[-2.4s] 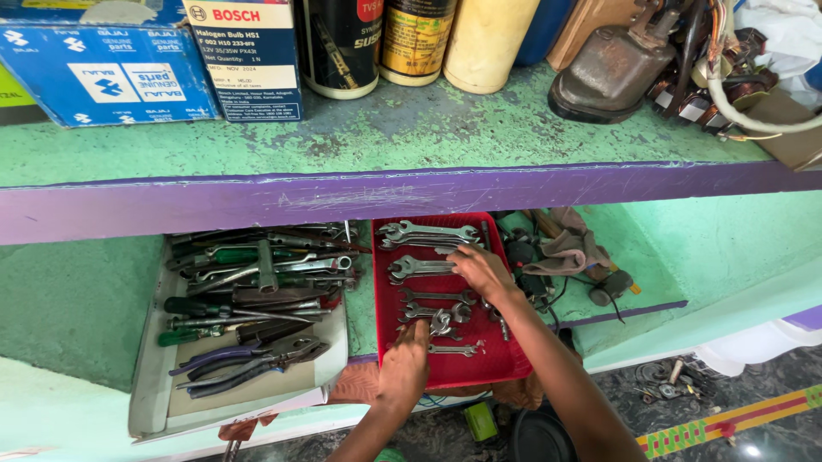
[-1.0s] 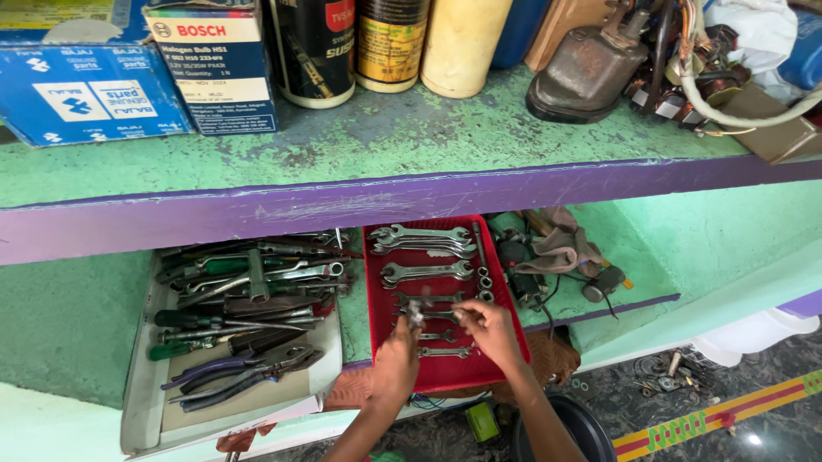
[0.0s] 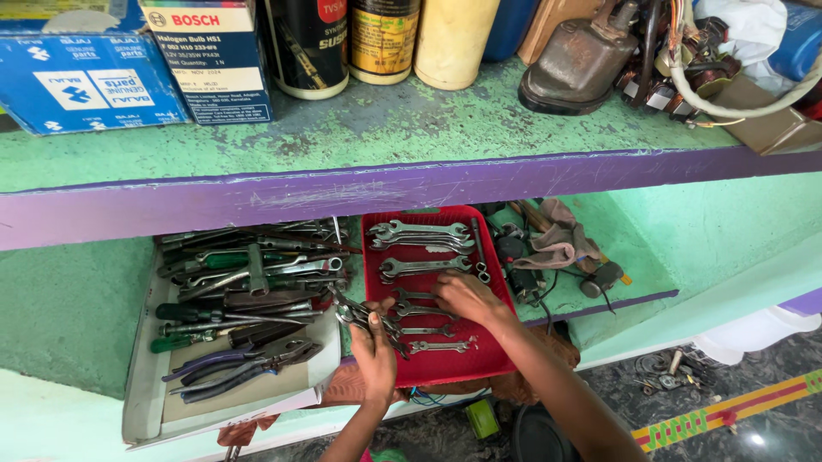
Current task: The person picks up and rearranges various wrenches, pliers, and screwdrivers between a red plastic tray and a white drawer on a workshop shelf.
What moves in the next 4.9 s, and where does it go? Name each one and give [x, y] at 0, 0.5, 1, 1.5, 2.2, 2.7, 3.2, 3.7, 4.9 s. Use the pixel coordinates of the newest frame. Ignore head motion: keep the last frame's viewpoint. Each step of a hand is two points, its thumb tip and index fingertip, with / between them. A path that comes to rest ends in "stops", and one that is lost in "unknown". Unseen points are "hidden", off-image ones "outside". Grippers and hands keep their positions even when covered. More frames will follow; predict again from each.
bunch of steel wrenches: [366, 321] [366, 321] [366, 321] [364, 322] [372, 319] [388, 307] [379, 311] [364, 319] [394, 316]
large dark open-end wrench: [426, 295] [426, 275] [416, 272] [422, 268] stops
medium open-end wrench: hidden hidden hidden hidden hidden [404, 316] [429, 280] [420, 292] [424, 293]
left hand: [375, 315]/[377, 307] [374, 315]/[377, 310] [373, 316]/[376, 311] [373, 315]/[377, 309] [381, 311]/[385, 302] [394, 310]/[399, 301] [391, 310]/[402, 306] [373, 313]/[382, 310] [370, 304]/[400, 297]
right hand: [440, 299]/[441, 294] [449, 280]/[445, 271] [436, 270]/[432, 260] [434, 265]/[430, 252] [393, 329]/[392, 314] [405, 329]/[403, 321] [446, 289]/[443, 279] [445, 288]/[435, 283] [412, 340]/[415, 330]

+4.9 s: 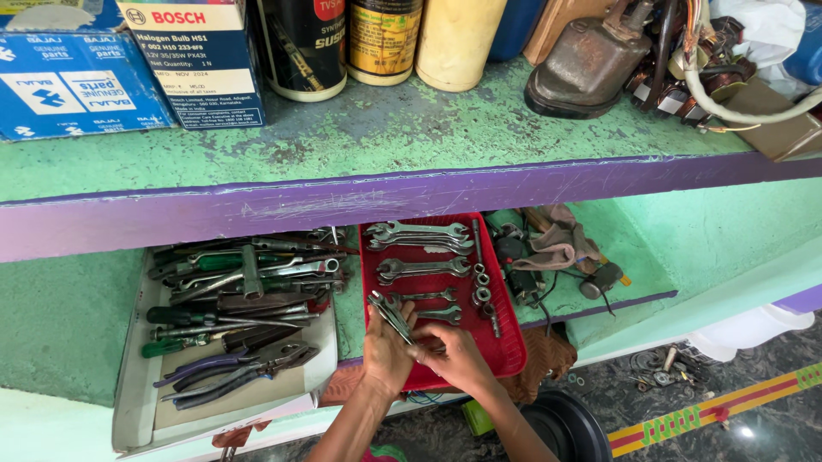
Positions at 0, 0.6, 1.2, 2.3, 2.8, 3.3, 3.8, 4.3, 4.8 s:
bunch of steel wrenches: [393, 320] [393, 336] [401, 356] [404, 353] [405, 352] [406, 352] [399, 349] hidden hidden
medium open-end wrench: hidden [407, 313] [425, 295] [425, 312] stops
medium open-end wrench: hidden hidden hidden hidden hidden [424, 360] [414, 349] [451, 295] [428, 297]
left hand: [369, 308]/[399, 301] [384, 325]/[394, 317] [382, 331]/[398, 331] [384, 330]/[399, 327] stops
right hand: [412, 346]/[414, 335] [422, 327]/[420, 326] [436, 300]/[435, 288] [441, 300]/[431, 290] [446, 294]/[432, 288] [434, 307]/[428, 292] [418, 359]/[417, 342] [449, 307]/[453, 304] [436, 301]/[428, 291]

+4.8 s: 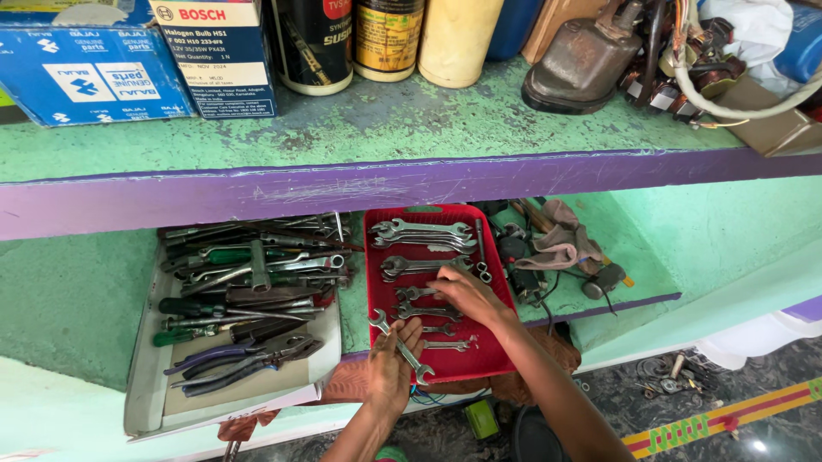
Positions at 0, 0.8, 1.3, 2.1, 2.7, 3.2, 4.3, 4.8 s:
medium open-end wrench: [429, 291] [427, 287] [423, 289] [425, 286] [425, 286] [430, 289] [433, 279] [408, 265]
shiny open-end wrench: [402, 346] [400, 345] [398, 345] [395, 343] [400, 333] [478, 300] [506, 300] [428, 287]
left hand: [390, 327]/[405, 320] [389, 328]/[403, 321] [388, 327]/[402, 320] [384, 325]/[398, 318] [371, 322]/[403, 315] [427, 300]/[433, 289] [413, 282]/[414, 272] [393, 276]/[392, 264]
right hand: [437, 296]/[430, 286] [435, 288]/[430, 276] [432, 293]/[427, 280] [473, 252]/[473, 247] [402, 348]/[403, 335] [490, 314]/[486, 304] [520, 316]/[518, 301] [440, 292]/[433, 280]

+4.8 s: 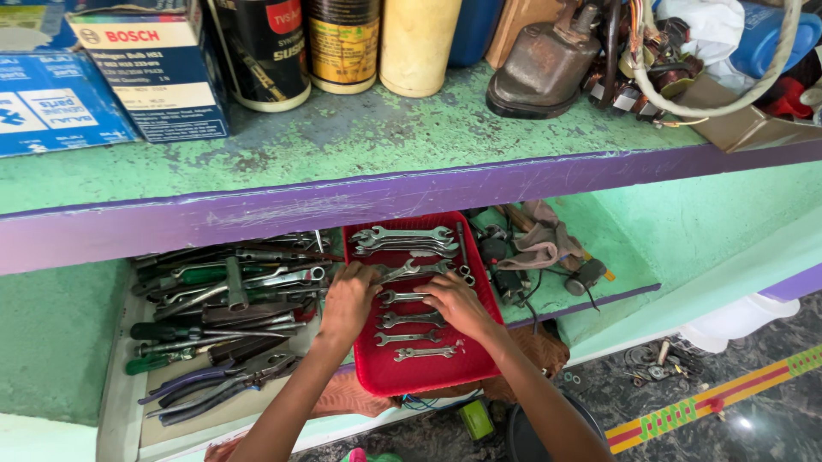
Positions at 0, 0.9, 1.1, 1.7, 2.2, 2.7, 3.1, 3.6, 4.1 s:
medium open-end wrench: [392, 276] [391, 283] [391, 284] [388, 284] [387, 284] [387, 285] [405, 287] [421, 294] [422, 295]
left hand: [377, 288]/[375, 277] [377, 298]/[374, 287] [378, 299]/[374, 287] [375, 300]/[371, 288] [374, 299]/[369, 288] [373, 301]/[369, 291] [390, 299]/[389, 289] [404, 297]/[402, 291] [410, 298]/[412, 289]
right hand: [425, 301]/[418, 289] [425, 308]/[422, 295] [427, 304]/[422, 295] [420, 296]/[419, 287] [425, 299]/[423, 287] [420, 300]/[419, 289] [457, 270]/[457, 265] [482, 284]/[479, 277] [455, 305]/[453, 298]

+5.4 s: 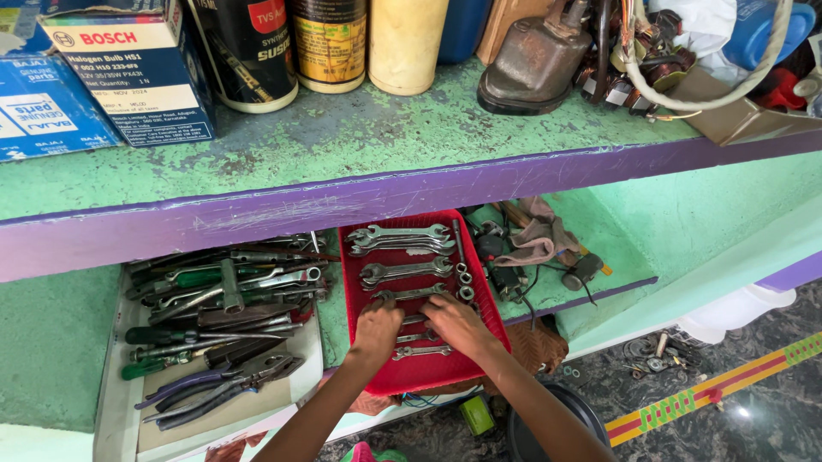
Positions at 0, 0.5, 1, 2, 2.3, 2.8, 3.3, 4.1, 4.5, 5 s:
small open-end wrench: [412, 338] [412, 338] [400, 347] [419, 315] [415, 311] [408, 314] stops
left hand: [391, 323]/[396, 321] [369, 336]/[378, 328] [368, 329]/[371, 320] [378, 328]/[376, 315] [403, 329]/[404, 299] [393, 334]/[392, 299] [380, 329]/[381, 319] [376, 326]/[382, 317] [394, 335]/[400, 305] [405, 355]/[408, 338]
right hand: [429, 324]/[427, 313] [419, 336]/[418, 335] [422, 334]/[416, 332] [429, 318]/[431, 317] [430, 310]/[426, 303] [421, 319]/[420, 305] [423, 320]/[419, 312] [420, 321]/[417, 312] [440, 331]/[444, 325] [435, 360]/[436, 348]

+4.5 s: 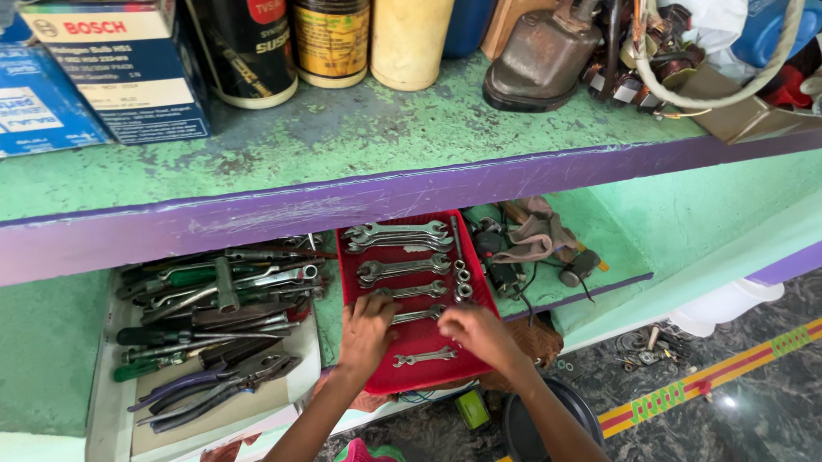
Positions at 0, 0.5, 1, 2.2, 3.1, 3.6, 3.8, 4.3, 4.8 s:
tiny silver wrenches: [424, 357] [419, 354] [408, 343] [422, 340] [414, 342] [412, 344] stops
left hand: [391, 336]/[398, 306] [403, 356]/[406, 339] [383, 333]/[393, 318] [390, 356]/[396, 351] [385, 369]/[385, 350] [382, 357]/[385, 348] stops
right hand: [439, 332]/[442, 325] [433, 360]/[434, 349] [421, 347]/[421, 339] [428, 350]/[430, 336] [425, 351]/[428, 331] [426, 343]/[424, 337] [429, 332]/[427, 327] [425, 341]/[426, 336] [425, 344]/[429, 339]

